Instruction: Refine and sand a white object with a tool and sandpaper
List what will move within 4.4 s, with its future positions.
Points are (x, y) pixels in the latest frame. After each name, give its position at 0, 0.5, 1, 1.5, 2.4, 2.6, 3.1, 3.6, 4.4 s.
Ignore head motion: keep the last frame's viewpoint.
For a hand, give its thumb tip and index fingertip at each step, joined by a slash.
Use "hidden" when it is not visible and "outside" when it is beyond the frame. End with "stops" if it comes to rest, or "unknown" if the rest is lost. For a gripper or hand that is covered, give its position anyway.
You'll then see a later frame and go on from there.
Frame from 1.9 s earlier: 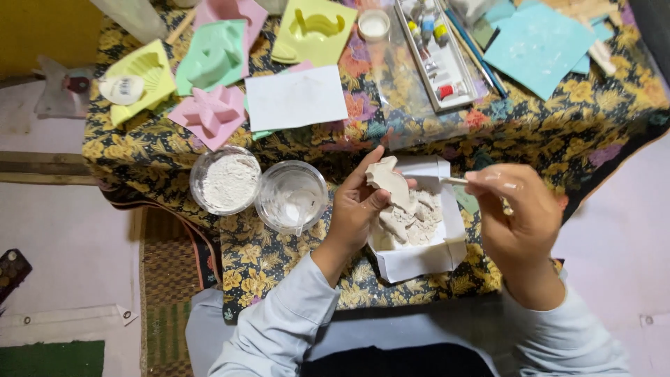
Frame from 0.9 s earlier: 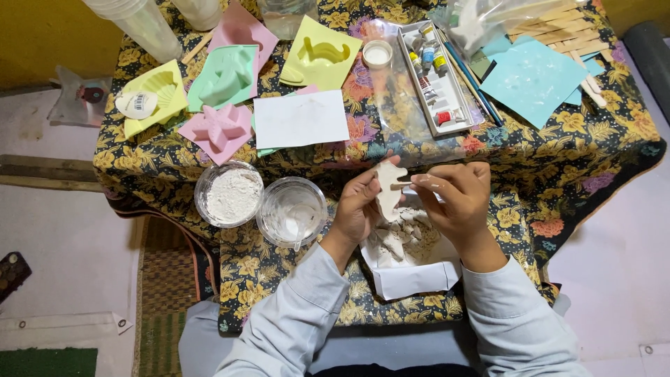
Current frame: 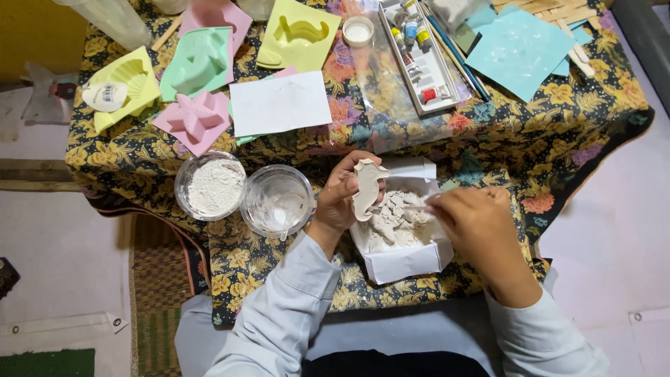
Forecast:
white plaster seahorse: (366, 188) (368, 190) (388, 184) (379, 180) (392, 193) stops
wooden craft stick: (429, 208) (425, 229) stops
small gray-green sandpaper piece: (450, 186) (449, 196) (488, 161) (427, 170) (424, 179) (424, 177) (422, 181) (417, 183) (415, 193)
left hand: (356, 181)/(380, 157) (356, 183)/(382, 157) (382, 168)/(405, 159) (391, 188)/(381, 152) (404, 207)/(404, 170) (404, 204)/(400, 168) (409, 210)/(403, 171) stops
right hand: (432, 209)/(430, 202) (451, 208)/(459, 171) (496, 150)/(496, 139) (428, 167)/(428, 157) (424, 178)/(428, 170) (425, 176)/(430, 166) (419, 181)/(433, 170) (413, 184)/(432, 172) (411, 192)/(428, 183)

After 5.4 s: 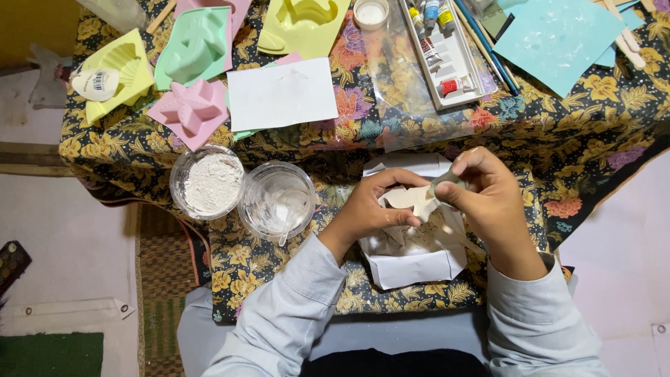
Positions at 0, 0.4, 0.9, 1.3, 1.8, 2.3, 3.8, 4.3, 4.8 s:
white plaster seahorse: (409, 200) (408, 203) (411, 193) (412, 187) (409, 210) (403, 186) stops
small gray-green sandpaper piece: (446, 184) (447, 176) (463, 179) (434, 192) (444, 200) (473, 169) (445, 184) (452, 180) (451, 182)
left hand: (420, 225)/(424, 179) (417, 226)/(423, 183) (422, 207)/(410, 175) (417, 200)/(410, 172) (391, 169)/(438, 185) (402, 183)/(414, 149) (407, 183)/(416, 160) (405, 185)/(415, 160) (401, 184)/(413, 168)
right hand: (437, 186)/(459, 175) (442, 175)/(460, 169) (461, 170)/(466, 171) (426, 204)/(433, 199) (434, 219)/(438, 215) (467, 168)/(478, 153) (426, 184)/(438, 185) (436, 184)/(448, 182) (435, 187)/(447, 184)

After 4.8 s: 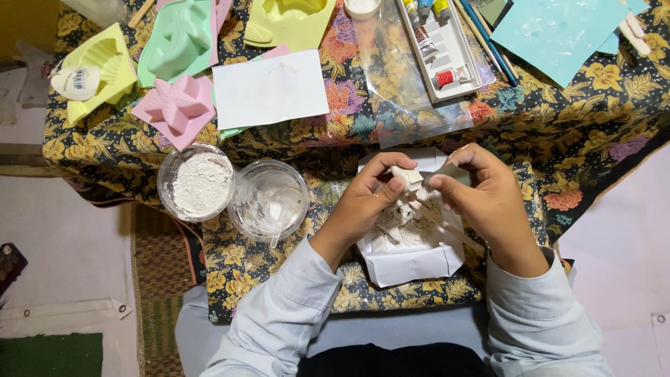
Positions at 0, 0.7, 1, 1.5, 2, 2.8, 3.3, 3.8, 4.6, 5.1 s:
white plaster seahorse: (406, 182) (403, 184) (401, 193) (401, 196) (402, 186) (405, 184) (400, 185) (399, 186) (394, 184) (391, 182)
small gray-green sandpaper piece: (450, 175) (449, 180) (436, 191) (441, 192) (456, 169) (440, 177) (436, 185) (431, 189) (437, 183) (437, 183)
left hand: (399, 178)/(411, 162) (401, 189)/(403, 155) (403, 203)/(401, 160) (398, 204)/(397, 166) (396, 191)/(399, 169) (401, 175)/(407, 149) (398, 170)/(404, 143) (396, 173)/(400, 144) (389, 173)/(396, 144) (381, 170)/(398, 139)
right hand: (434, 180)/(446, 178) (435, 184)/(443, 179) (419, 200)/(425, 193) (425, 201)/(431, 194) (444, 175)/(448, 168) (424, 176)/(433, 173) (415, 190)/(422, 179) (418, 193)/(433, 182) (423, 190)/(434, 182) (429, 185)/(443, 175)

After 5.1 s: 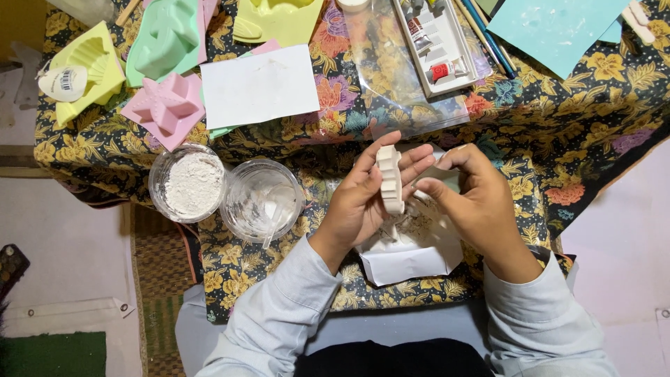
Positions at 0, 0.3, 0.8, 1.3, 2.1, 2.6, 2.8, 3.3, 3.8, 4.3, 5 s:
white plaster seahorse: (390, 180) (386, 184) (389, 184) (390, 183) (385, 182) (375, 179) (376, 180) (374, 179) (380, 181) (396, 181) (406, 183)
small gray-green sandpaper piece: (438, 180) (443, 175) (422, 188) (425, 186) (420, 194) (414, 199) (415, 199) (410, 202) (411, 202) (414, 199) (422, 192)
left hand: (379, 168)/(397, 136) (376, 165)/(403, 143) (396, 178)/(398, 148) (397, 185)/(396, 158) (387, 177)/(386, 152) (377, 172)/(371, 148) (380, 174)/(371, 153) (385, 180)/(374, 160) (357, 169)/(383, 153) (381, 169)/(404, 156) (392, 176)/(419, 155)
right hand: (429, 182)/(444, 172) (431, 179)/(441, 171) (410, 193)/(418, 176) (408, 189)/(426, 161) (409, 199)/(427, 161) (402, 204)/(421, 163) (403, 203)/(420, 162) (399, 204)/(417, 163) (397, 203)/(409, 169) (399, 202)/(415, 185) (404, 193)/(424, 180)

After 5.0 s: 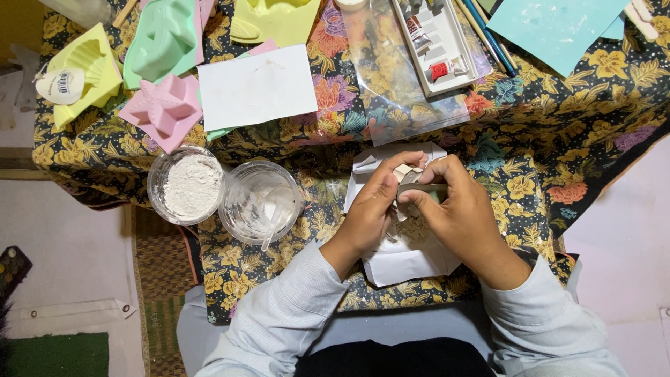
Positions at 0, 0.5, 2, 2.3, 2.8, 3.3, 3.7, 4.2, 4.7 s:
white plaster seahorse: (405, 181) (408, 183) (395, 184) (386, 172) (380, 171) (384, 181) (400, 183) (388, 166) (395, 169)
wooden craft stick: hidden hidden (446, 222) (446, 222) (446, 222) (476, 178) (455, 164) (425, 159) (428, 160)
small gray-green sandpaper piece: (422, 191) (436, 182) (453, 165) (434, 175) (478, 196) hidden hidden hidden hidden
left hand: (391, 174)/(418, 153) (402, 177)/(426, 155) (372, 155)/(402, 154) (398, 175)/(395, 151) (385, 163)/(395, 141) (383, 165)/(389, 163) (391, 174)/(418, 150) (387, 166)/(387, 133) (385, 164)/(388, 131)
right hand: (403, 192)/(423, 178) (418, 180)/(443, 170) (443, 162)/(451, 154) (430, 174)/(438, 159) (483, 180)/(486, 166) (478, 187)/(475, 195) (462, 163)/(460, 156) (437, 163)/(434, 155) (439, 166)/(436, 157)

